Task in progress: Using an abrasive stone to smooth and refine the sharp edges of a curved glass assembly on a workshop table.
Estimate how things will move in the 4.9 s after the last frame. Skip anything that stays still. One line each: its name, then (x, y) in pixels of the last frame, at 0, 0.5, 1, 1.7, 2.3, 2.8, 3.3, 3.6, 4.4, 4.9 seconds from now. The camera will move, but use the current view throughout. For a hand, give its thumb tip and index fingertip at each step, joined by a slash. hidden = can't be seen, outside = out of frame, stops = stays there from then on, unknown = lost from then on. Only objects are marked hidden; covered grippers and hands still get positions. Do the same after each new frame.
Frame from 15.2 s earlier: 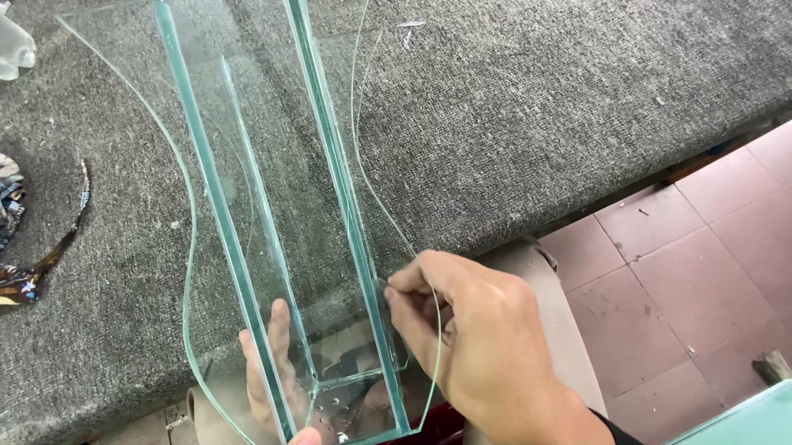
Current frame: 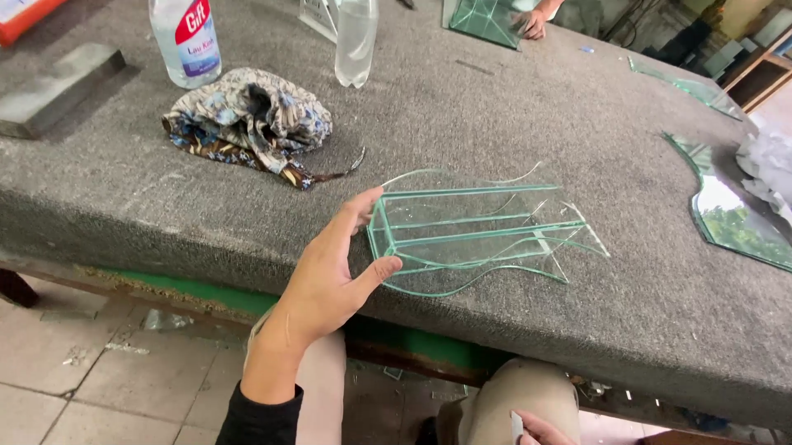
curved clear glass vase: (476, 231) (451, 237) (471, 251) (479, 257) (483, 249) (485, 247) (487, 245) (487, 247) (482, 249) (476, 220)
flat metal scraper blade: hidden hidden (441, 423) (519, 361) (528, 339) (527, 336) (524, 342) (526, 343) (528, 332) (524, 315)
left hand: (399, 258)/(383, 190) (396, 279)/(368, 194) (432, 327)/(402, 264) (452, 357)/(420, 299) (435, 329)/(421, 296) (434, 326)/(423, 294) (435, 327)/(424, 295) (435, 326)/(424, 294) (430, 335)/(415, 302) (395, 251)/(354, 218)

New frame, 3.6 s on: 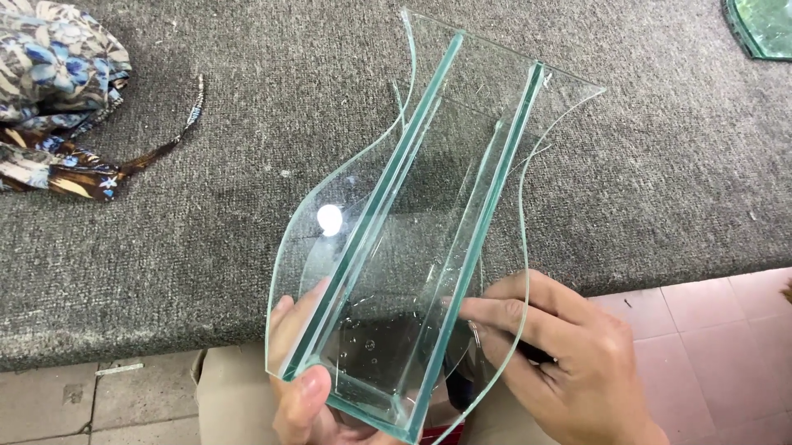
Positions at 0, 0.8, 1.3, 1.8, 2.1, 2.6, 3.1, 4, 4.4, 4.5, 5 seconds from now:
curved clear glass vase: (416, 235) (414, 230) (392, 170) (361, 170) stops
flat metal scraper blade: (525, 347) (524, 328) (514, 301) (394, 260) (386, 264) hidden hidden (414, 252) hidden hidden hidden
left hand: (358, 416)/(320, 371) (363, 408)/(318, 372) (257, 285)/(150, 255) (290, 317)/(299, 315) (284, 318)/(300, 317) stops
right hand: (480, 323)/(466, 302) (484, 305)/(469, 286) (498, 289)/(486, 274) (373, 229)/(350, 247) (377, 225)/(342, 236) (403, 237)/(356, 233) (373, 243)/(344, 247) (408, 228)/(365, 228) (381, 230)/(360, 243) (395, 251)/(370, 270) (416, 351)/(391, 330)

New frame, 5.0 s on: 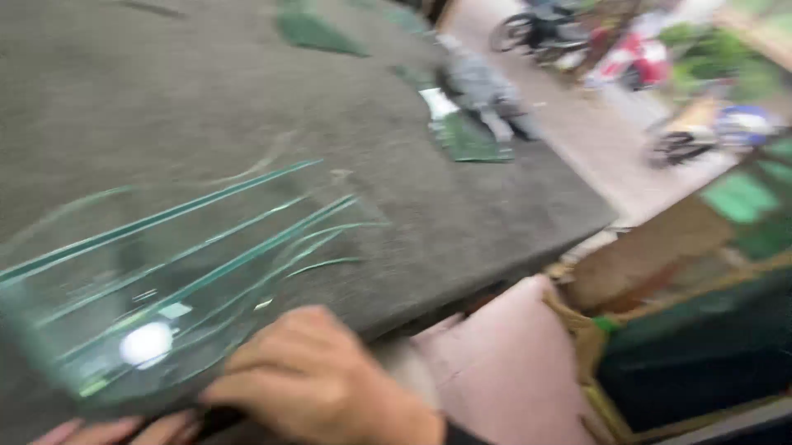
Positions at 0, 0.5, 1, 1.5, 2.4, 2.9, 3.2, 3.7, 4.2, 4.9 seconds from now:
flat metal scraper blade: hidden hidden hidden hidden hidden hidden hidden hidden (330, 386) (325, 410)
left hand: (191, 413)/(192, 407) outside/(88, 425) (96, 427)/(91, 381) (100, 432)/(64, 409) (100, 428)/(25, 413) outside/(17, 424) (32, 441)/(48, 413) outside/(214, 427) (259, 441)/(273, 413) (243, 435)/(238, 403)
right hand: (235, 389)/(213, 391) (196, 335)/(179, 357) (171, 325)/(137, 350) (167, 334)/(127, 353) (179, 333)/(147, 347) (188, 365)/(176, 340) (250, 306)/(235, 315) (339, 346)/(333, 352) (340, 376)/(333, 369) (337, 398)/(334, 387)

